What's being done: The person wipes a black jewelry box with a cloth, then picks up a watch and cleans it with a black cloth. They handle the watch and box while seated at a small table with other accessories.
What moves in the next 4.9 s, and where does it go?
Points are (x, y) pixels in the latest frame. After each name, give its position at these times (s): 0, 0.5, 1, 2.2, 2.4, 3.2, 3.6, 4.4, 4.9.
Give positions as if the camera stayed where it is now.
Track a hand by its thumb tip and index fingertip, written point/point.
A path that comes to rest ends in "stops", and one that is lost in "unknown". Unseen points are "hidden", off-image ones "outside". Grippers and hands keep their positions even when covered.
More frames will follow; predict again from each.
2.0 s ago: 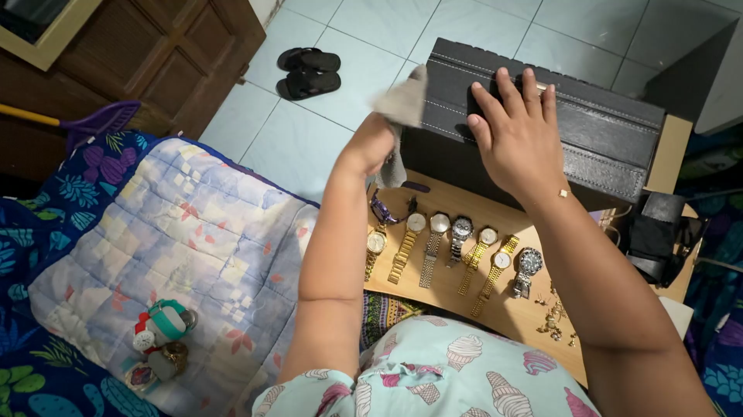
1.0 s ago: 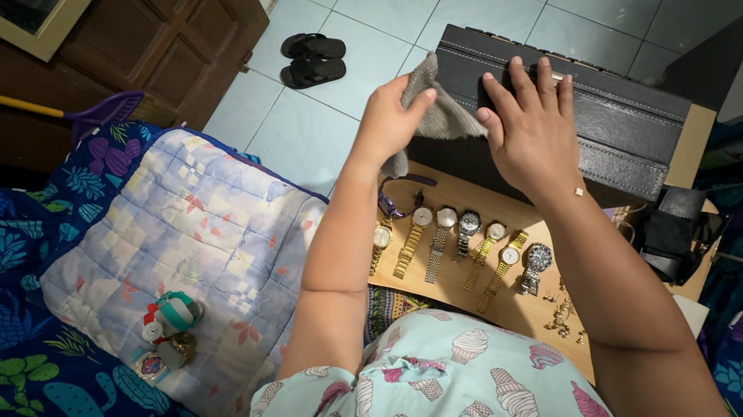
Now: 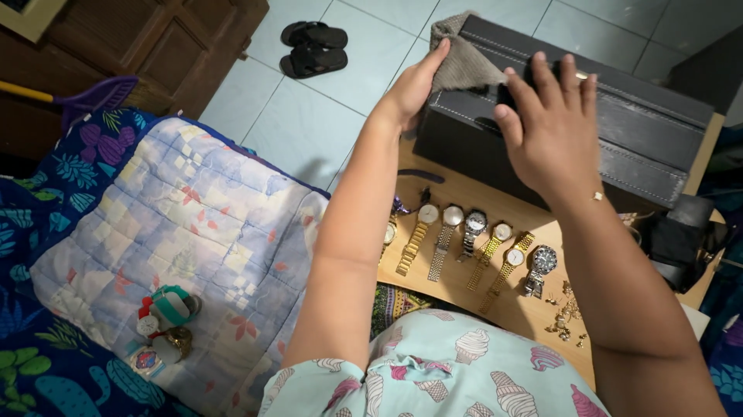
gray cleaning cloth: (460, 63) (415, 93) (417, 81) (414, 90) (402, 95) (538, 191) (529, 188) (538, 203) (546, 204)
left hand: (441, 48)/(465, 60) (428, 101)/(446, 110) (431, 75)/(452, 87) (426, 91)/(445, 103) (407, 100)/(417, 107) (554, 222)/(571, 199) (538, 220)/(556, 189) (542, 186)/(537, 172) (553, 186)/(549, 177)
right hand: (498, 107)/(510, 70) (496, 106)/(507, 69) (498, 107)/(509, 70) (503, 101)/(507, 68) (516, 101)/(514, 66) (616, 105)/(615, 73) (617, 104)/(618, 72) (613, 109)/(618, 74) (613, 109)/(630, 77)

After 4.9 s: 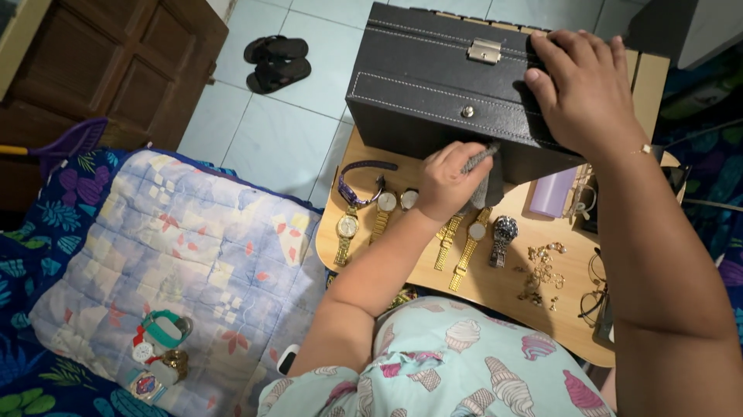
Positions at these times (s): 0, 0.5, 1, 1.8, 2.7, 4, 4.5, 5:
gray cleaning cloth: (486, 176) (487, 177) (485, 177) (480, 184) (481, 194) (481, 192) (502, 199) (490, 193)
left hand: (491, 157)/(484, 149) (489, 161)/(482, 150) (484, 160)/(476, 151) (488, 153)/(478, 154) (488, 154)/(483, 155) (487, 153)/(483, 155) (513, 160)/(502, 164) (500, 154)/(492, 160)

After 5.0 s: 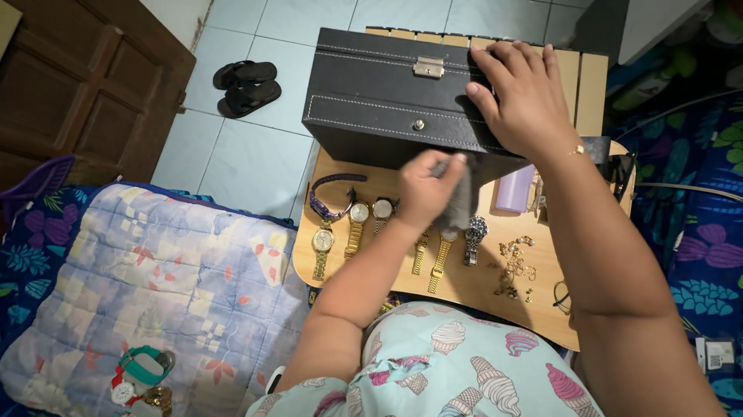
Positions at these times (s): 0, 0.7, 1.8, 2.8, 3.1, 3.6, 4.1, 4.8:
gray cleaning cloth: (455, 193) (482, 190) (474, 198) (463, 195) (461, 192) (459, 193) (448, 198) (335, 84)
left hand: (460, 156)/(454, 162) (475, 163)/(465, 163) (481, 166)/(471, 169) (475, 168)/(466, 169) (468, 168)/(460, 163) (467, 164)/(458, 165) (451, 166)/(444, 168) (405, 85)/(394, 55)

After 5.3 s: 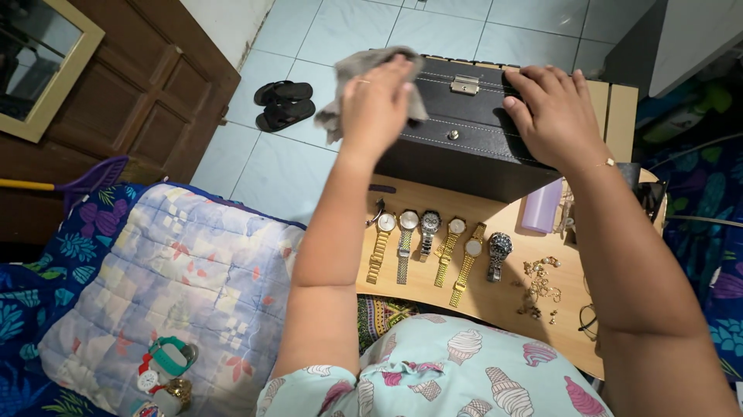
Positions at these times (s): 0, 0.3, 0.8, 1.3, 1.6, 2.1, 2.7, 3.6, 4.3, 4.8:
black jewelry box with glass lid: (467, 126) (463, 121) (476, 129) (479, 119) (470, 120) (478, 132) (480, 145) (466, 136) stops
gray cleaning cloth: (366, 87) (367, 73) (362, 120) (354, 126) (359, 129) (362, 142) (359, 161) (369, 175) (440, 156) (520, 194)
left hand: (408, 86)/(409, 62) (379, 78)/(356, 53) (370, 88)/(373, 85) (353, 84)/(369, 80) (365, 119)/(363, 107) (371, 150)/(365, 131) (372, 175)/(364, 151) (348, 141)/(352, 151) (441, 103)/(446, 107) (406, 130)/(376, 102)
right hand: (507, 101)/(511, 72) (535, 90)/(561, 54) (561, 123)/(578, 97) (537, 168)/(604, 117) (518, 186)/(576, 145) (516, 210)/(566, 178) (514, 228)/(565, 202) (439, 182)/(442, 156) (445, 171)/(467, 108) (523, 191)/(525, 182)

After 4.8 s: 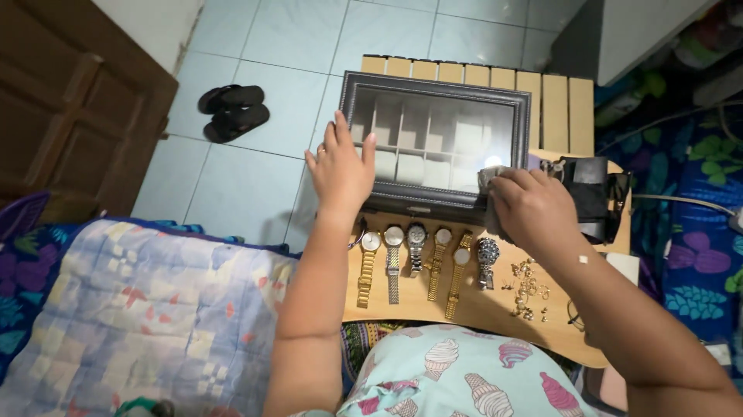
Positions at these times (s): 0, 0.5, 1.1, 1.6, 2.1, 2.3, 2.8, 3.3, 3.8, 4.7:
gray cleaning cloth: (491, 195) (493, 168) (423, 109) (493, 142) (458, 129) (425, 111) (433, 105) (373, 126) (404, 170) (465, 170)
left hand: (372, 138)/(337, 111) (374, 140)/(332, 111) (374, 140)/(335, 108) (373, 138)/(335, 106) (375, 137)/(333, 104) (375, 138)/(335, 106) (375, 136)/(334, 105) (333, 121)/(342, 110) (348, 133)/(331, 105) (336, 165)/(346, 170)
right hand: (494, 191)/(495, 183) (499, 155)/(497, 153) (429, 118)/(420, 97) (495, 122)/(491, 109) (463, 108)/(451, 97) (429, 104)/(416, 91) (433, 99)/(421, 90) (376, 130)/(360, 119) (413, 181)/(396, 175) (667, 237)/(631, 231)

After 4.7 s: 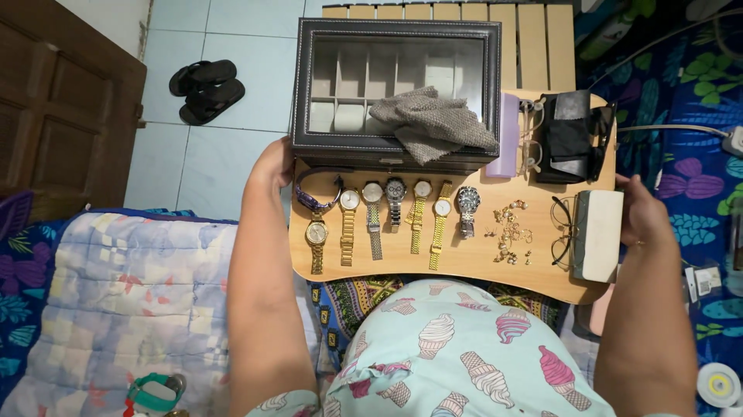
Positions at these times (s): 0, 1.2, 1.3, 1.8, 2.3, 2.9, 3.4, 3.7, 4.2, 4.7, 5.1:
gray cleaning cloth: (432, 123) (432, 123) (432, 123) (379, 63) (329, 61) (329, 112) (453, 129) (453, 73) (465, 143) (664, 237) (716, 318)
left hand: (301, 134)/(313, 139) (255, 98)/(256, 92) (268, 86)/(260, 71) (303, 94)/(280, 66) (302, 93)/(281, 65) (275, 73)/(288, 65) (306, 84)/(282, 65) (307, 87)/(286, 64) (314, 83)/(295, 64) (494, 179)/(497, 140) (533, 204)/(545, 175)
right hand: (636, 174)/(602, 172) (599, 119)/(610, 95) (507, 125)/(511, 89) (386, 65)/(373, 39) (331, 72)/(304, 55) (329, 117)/(304, 101) (458, 135)/(437, 116) (469, 70)/(446, 51) (479, 135)/(460, 116) (692, 221)/(704, 201) outside

